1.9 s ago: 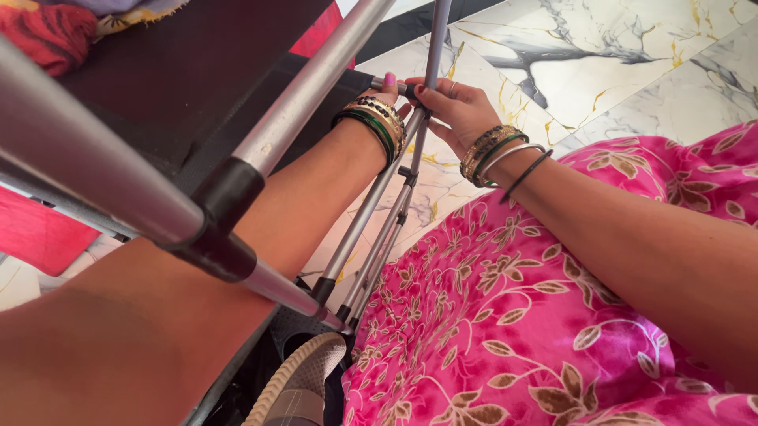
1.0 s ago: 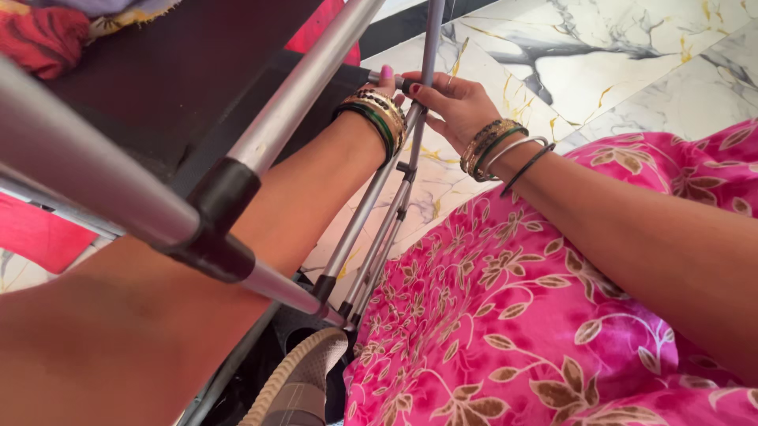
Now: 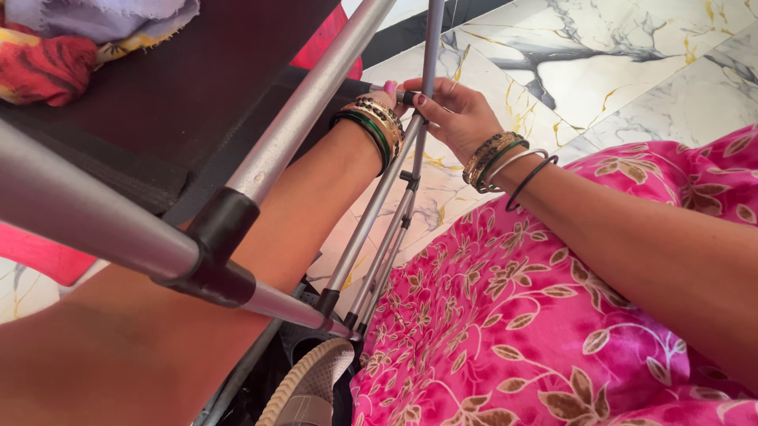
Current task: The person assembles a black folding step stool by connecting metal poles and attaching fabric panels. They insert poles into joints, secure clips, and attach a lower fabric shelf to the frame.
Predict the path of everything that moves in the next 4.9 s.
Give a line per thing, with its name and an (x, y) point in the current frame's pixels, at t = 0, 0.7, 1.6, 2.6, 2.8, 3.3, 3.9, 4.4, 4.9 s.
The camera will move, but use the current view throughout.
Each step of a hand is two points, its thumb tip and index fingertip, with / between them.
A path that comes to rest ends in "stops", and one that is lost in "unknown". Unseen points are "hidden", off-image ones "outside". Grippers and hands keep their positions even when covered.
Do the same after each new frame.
metal rack frame with black fabric shelves: (251, 178) (249, 176) (257, 177) (231, 162) (231, 162) (224, 117) (246, 117) (287, 114) (294, 119)
left hand: (394, 78)/(407, 96) (386, 81)/(400, 89) (395, 81)/(410, 94) (361, 100)/(374, 78) (95, 166)/(117, 137) outside (44, 149)/(40, 124) (81, 263)/(75, 222) (95, 216)/(87, 214)
right hand: (420, 99)/(409, 89) (420, 100)/(411, 89) (425, 99)/(416, 88) (432, 101)/(457, 101) (359, 200)/(377, 155) (458, 78)/(450, 63) (487, 105)/(508, 101) (495, 70)/(500, 57) (556, 47)/(570, 39)

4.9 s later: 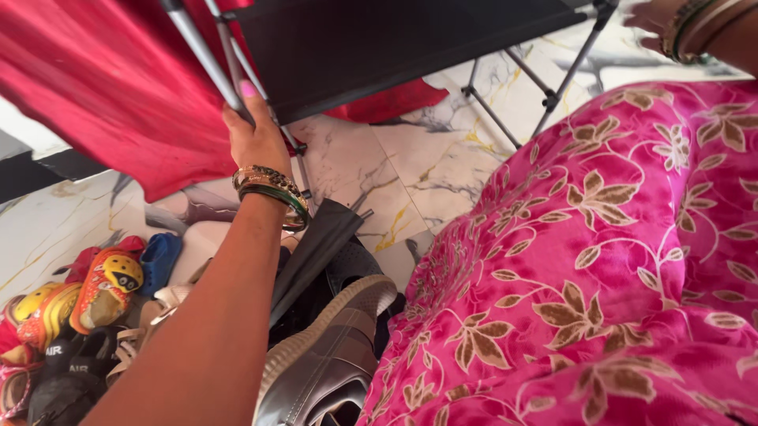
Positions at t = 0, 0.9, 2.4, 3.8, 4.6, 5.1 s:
metal rack frame with black fabric shelves: (397, 47) (420, 28) (482, 70) (454, 86) (448, 74) (447, 68)
left hand: (251, 86)/(236, 92) (325, 92)/(327, 88) (223, 27)/(229, 26) outside outside outside
right hand: (636, 25)/(651, 21) outside outside outside outside outside

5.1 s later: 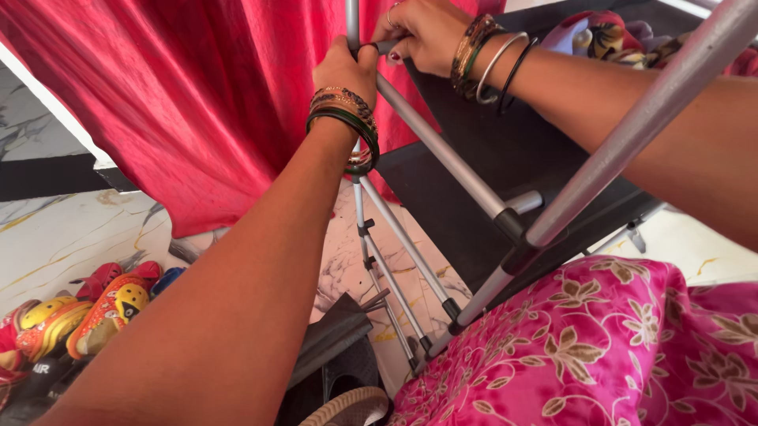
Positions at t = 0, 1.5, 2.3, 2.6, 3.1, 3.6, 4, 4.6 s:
metal rack frame with black fabric shelves: (497, 183) (557, 183) (574, 191) (569, 194) (568, 196) (570, 191) (575, 177) (596, 171)
left hand: (370, 49)/(357, 55) (577, 209)/(504, 196) (579, 201)/(514, 192) (581, 202)/(515, 193) (588, 199)/(518, 194) (589, 205)/(510, 185) (575, 207)/(508, 183) (510, 171)/(470, 135)
right hand: (394, 51)/(379, 44) (564, 207)/(518, 186) (578, 245)/(539, 184) (567, 236)/(538, 180) (562, 231)/(566, 184) (574, 217)/(590, 184) (559, 222)/(584, 172) (656, 175)/(693, 110)

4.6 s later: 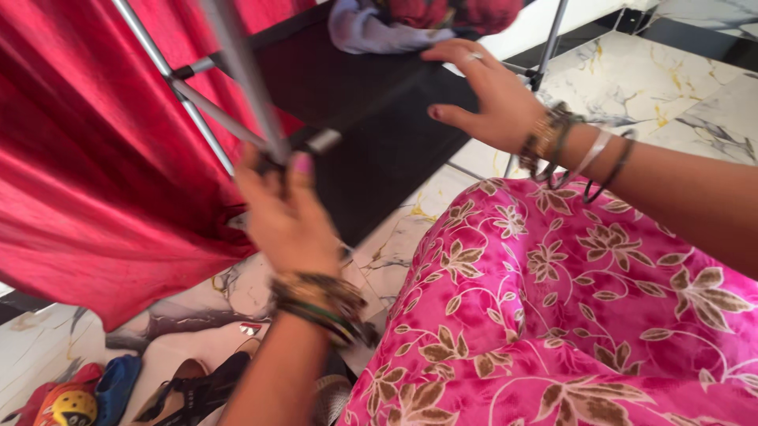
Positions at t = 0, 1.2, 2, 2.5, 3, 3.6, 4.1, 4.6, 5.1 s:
metal rack frame with black fabric shelves: (367, 130) (376, 90) (388, 90) (368, 96) (414, 80) (420, 75) (387, 82) (389, 86) (381, 87)
left hand: (294, 158)/(246, 142) (222, 107)/(200, 78) (252, 153)/(223, 143) (519, 101)/(512, 97) (504, 94)/(508, 95) (506, 92)/(512, 97) (468, 111)/(475, 121) (257, 174)/(246, 161) (262, 170)/(255, 160)
right hand: (429, 114)/(422, 54) (594, 12)/outside (604, 75)/(604, 66) (541, 99)/(537, 78) (527, 89)/(525, 78) (525, 91)/(525, 81) (523, 87)/(525, 71) (551, 100)/(559, 96) (551, 124)/(566, 102)

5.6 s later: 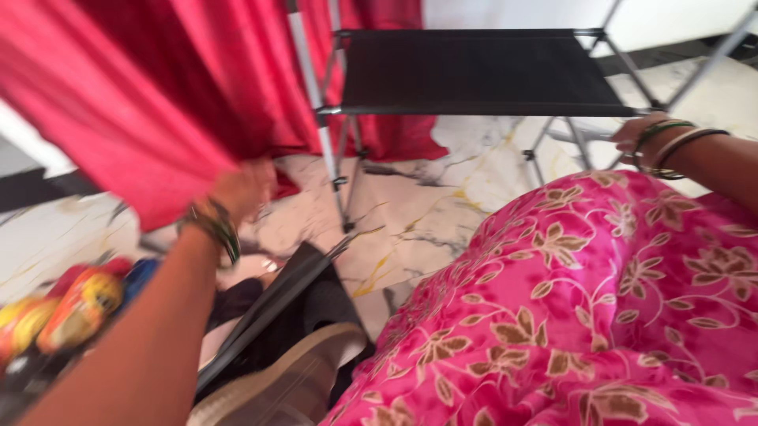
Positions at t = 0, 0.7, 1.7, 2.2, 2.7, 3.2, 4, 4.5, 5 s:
black fabric shelf panel with rods: (267, 314) (286, 290) (204, 285) (259, 240) (340, 220) (349, 220) (355, 260) (350, 251) (358, 246)
left hand: (271, 181)/(277, 172) (282, 313)/(269, 294) (153, 234)/(163, 219) (298, 184)/(305, 151) (364, 249)/(386, 220) (355, 282)/(381, 269) (329, 288)/(346, 284) (335, 294)/(338, 302) (361, 293)/(364, 296)
right hand: (616, 147)/(625, 134) (554, 174)/(545, 159) (363, 275)/(360, 243) (338, 280)/(347, 284) (482, 206)/(473, 204) (464, 202)/(477, 212) (464, 234)/(456, 222) (461, 235)/(452, 223) (483, 241)/(471, 232)

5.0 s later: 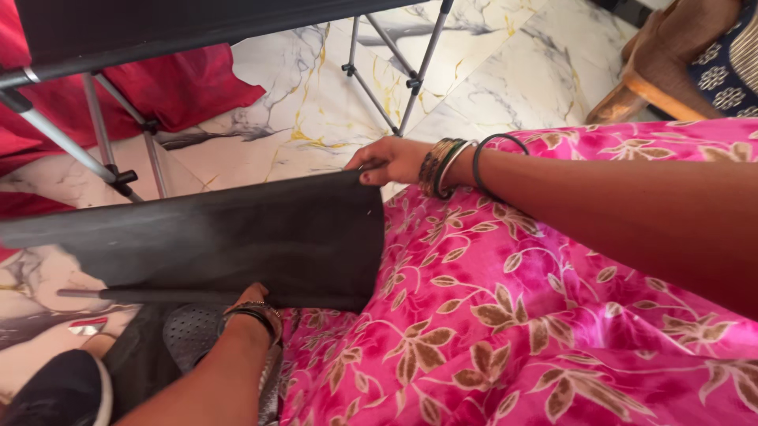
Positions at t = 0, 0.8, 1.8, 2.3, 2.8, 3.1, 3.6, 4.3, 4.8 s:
black fabric shelf panel with rods: (231, 243) (228, 212) (328, 148) (313, 149) (327, 140) (308, 159) (300, 157) (296, 157) (315, 161)
left hand: (259, 289)/(263, 290) (134, 249)/(152, 233) (291, 173)/(276, 174) (302, 167)/(293, 171) (323, 178)/(327, 178) (315, 173)/(319, 177) (300, 171)/(313, 177) (281, 191)/(284, 196) (311, 178)/(309, 182)
right hand: (367, 180)/(351, 175) (374, 120)/(360, 117) (428, 86)/(424, 99) (397, 93)/(401, 110) (395, 70)/(402, 81) (397, 116)/(407, 129) (402, 141)/(400, 145) (411, 122)/(415, 141) (372, 145)/(374, 159)

